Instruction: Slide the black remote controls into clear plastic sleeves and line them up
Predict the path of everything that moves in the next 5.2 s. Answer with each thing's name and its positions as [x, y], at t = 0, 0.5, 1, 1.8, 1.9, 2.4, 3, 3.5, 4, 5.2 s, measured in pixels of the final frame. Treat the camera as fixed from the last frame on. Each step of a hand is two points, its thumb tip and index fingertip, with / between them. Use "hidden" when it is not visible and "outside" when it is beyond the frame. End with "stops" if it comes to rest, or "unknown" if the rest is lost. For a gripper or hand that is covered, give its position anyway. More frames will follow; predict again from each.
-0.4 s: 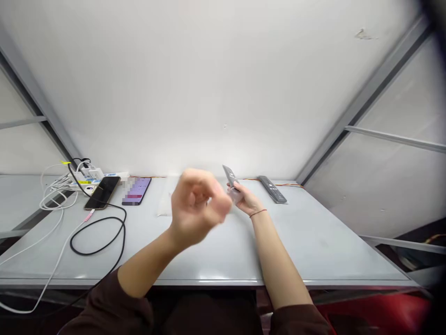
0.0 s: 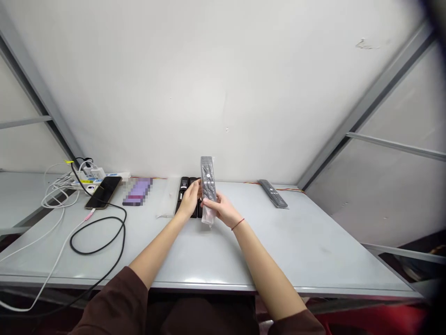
black remote control: [208, 181] [187, 182] [189, 205] [222, 195] [222, 195] [221, 195] [220, 195] [206, 197] [191, 201] [204, 186]
clear plastic sleeve: [208, 190] [188, 183] [179, 180] [164, 196] [165, 197] stops
left hand: [197, 181]/[204, 183] [180, 176]/[191, 177] [166, 172]/[172, 167] [164, 184]/[165, 178] [166, 185]/[169, 182] [171, 187]/[170, 184] [180, 185]/[182, 182] [190, 180]/[205, 181] [181, 180]/[187, 180] [204, 187]/[206, 184]
right hand: [203, 201]/[202, 196] [189, 215]/[186, 211] [186, 219]/[190, 218] [216, 201]/[222, 201] [216, 201]/[222, 201] [216, 201]/[221, 201] [218, 195]/[219, 201] [210, 193]/[201, 203] [194, 202]/[190, 215] [207, 196]/[205, 198]

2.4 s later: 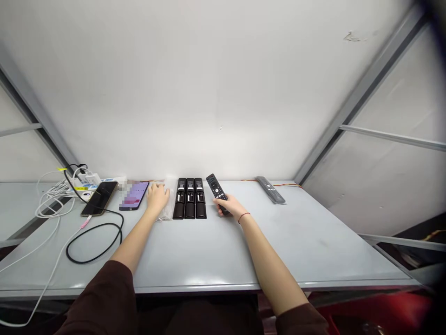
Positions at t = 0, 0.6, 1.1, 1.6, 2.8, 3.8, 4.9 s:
black remote control: [218, 194] [217, 194] [204, 197] [188, 201] [201, 186] [222, 226] [208, 190]
black battery cover: hidden hidden hidden hidden [209, 204] [230, 204] [226, 207]
left hand: [169, 189]/[167, 185] [178, 186]/[179, 183] [187, 181]/[202, 181] [178, 181]/[183, 180] [200, 186]/[203, 184] [233, 238]/[229, 231] [216, 203]/[214, 203]
right hand: [214, 200]/[219, 200] [215, 194]/[217, 200] [208, 193]/[199, 203] [191, 203]/[188, 216] [204, 196]/[203, 198] [228, 195]/[232, 196] [221, 202]/[222, 201]

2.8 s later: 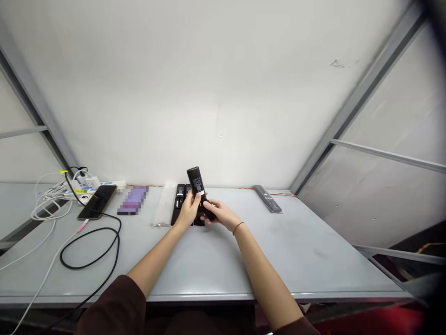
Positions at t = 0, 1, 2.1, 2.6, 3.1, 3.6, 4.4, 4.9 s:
black remote control: [200, 193] [220, 233] [208, 196] [208, 195] [204, 195] stops
black battery cover: [208, 210] [228, 212] [225, 214] [221, 215] [214, 219] [209, 216] stops
black remote control: [268, 199] [268, 199] [268, 199] [268, 199] [268, 199] [268, 199] [255, 196] [183, 195]
clear plastic sleeve: [270, 202] [270, 202] [270, 202] [270, 202] [270, 202] [270, 202] [255, 198] [185, 202]
left hand: [200, 193]/[202, 190] [231, 246]/[227, 238] [214, 210]/[212, 210] [212, 206]/[212, 207] [205, 221]/[201, 207] [205, 220]/[201, 208] [207, 215]/[204, 203] [181, 193]/[195, 195]
right hand: [203, 202]/[202, 204] [226, 202]/[230, 203] [219, 209]/[220, 208] [222, 225]/[216, 212] [217, 228]/[211, 216] [209, 225]/[208, 213] [252, 199]/[255, 200] [186, 204]/[184, 204]

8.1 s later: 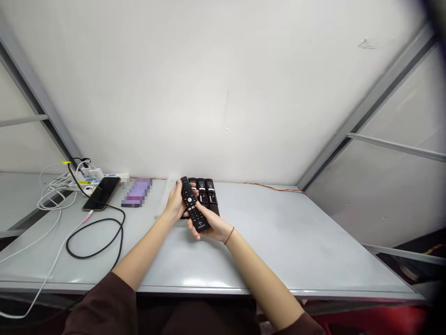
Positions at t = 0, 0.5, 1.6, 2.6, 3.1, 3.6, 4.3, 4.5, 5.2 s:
black remote control: [194, 204] [195, 194] hidden [234, 213] [220, 190] stops
black battery cover: hidden [200, 210] [231, 204] [244, 209] [237, 205] [233, 212] [225, 212] stops
left hand: [181, 181]/[192, 184] [190, 186]/[202, 189] unknown
right hand: [194, 203]/[187, 215] [191, 206]/[197, 204] [221, 205]/[222, 205] [243, 200]/[249, 200] [237, 208]/[237, 202] [237, 221]/[231, 210] [228, 219]/[222, 209] [227, 219]/[222, 210] [204, 237]/[207, 241]

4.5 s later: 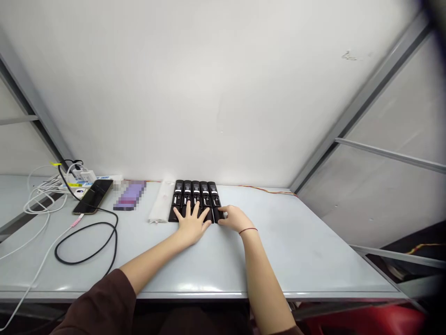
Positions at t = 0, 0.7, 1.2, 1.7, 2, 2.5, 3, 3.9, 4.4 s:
black remote control: [214, 195] [214, 195] [214, 195] [214, 195] [214, 195] [214, 195] [214, 195] [220, 202] [227, 205]
black battery cover: [218, 215] [218, 215] [218, 215] [218, 215] [218, 215] [218, 215] [218, 215] [223, 221] [229, 224]
left hand: [211, 221]/[208, 208] [192, 243]/[186, 248] [194, 238]/[188, 245] [194, 236]/[189, 245] [195, 236]/[188, 244] [194, 237]/[188, 245] [196, 237]/[193, 241] [216, 212]/[213, 216] [231, 208]/[224, 203]
right hand: [221, 222]/[216, 212] [198, 240]/[201, 244] [198, 234]/[202, 242] [198, 232]/[201, 240] [198, 232]/[201, 240] [197, 233]/[201, 239] [209, 216]/[210, 216] [220, 232]/[222, 217] [227, 234]/[225, 220]

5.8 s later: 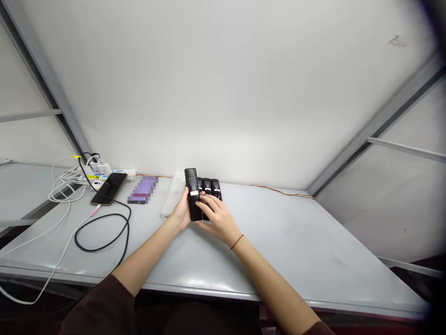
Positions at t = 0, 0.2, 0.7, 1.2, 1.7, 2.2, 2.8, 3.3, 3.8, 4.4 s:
black remote control: [193, 194] [200, 198] [195, 190] [194, 197] [209, 195] [208, 198] [210, 207] [216, 204] [202, 219] [202, 220]
left hand: [188, 187]/[204, 193] [194, 190]/[209, 195] [192, 189]/[199, 187] [187, 186]/[181, 179] [205, 201]/[199, 186] [209, 206]/[205, 190] [200, 198]/[200, 195] [173, 196]/[169, 195] [163, 180]/[163, 181] [170, 182]/[169, 183]
right hand: [197, 220]/[195, 202] [197, 226]/[200, 194] [200, 222]/[201, 193] [209, 207]/[207, 194] [230, 190]/[221, 191] [225, 194]/[220, 194] [202, 217]/[206, 208] [207, 212]/[212, 207] [202, 231]/[202, 222] [200, 234]/[200, 223]

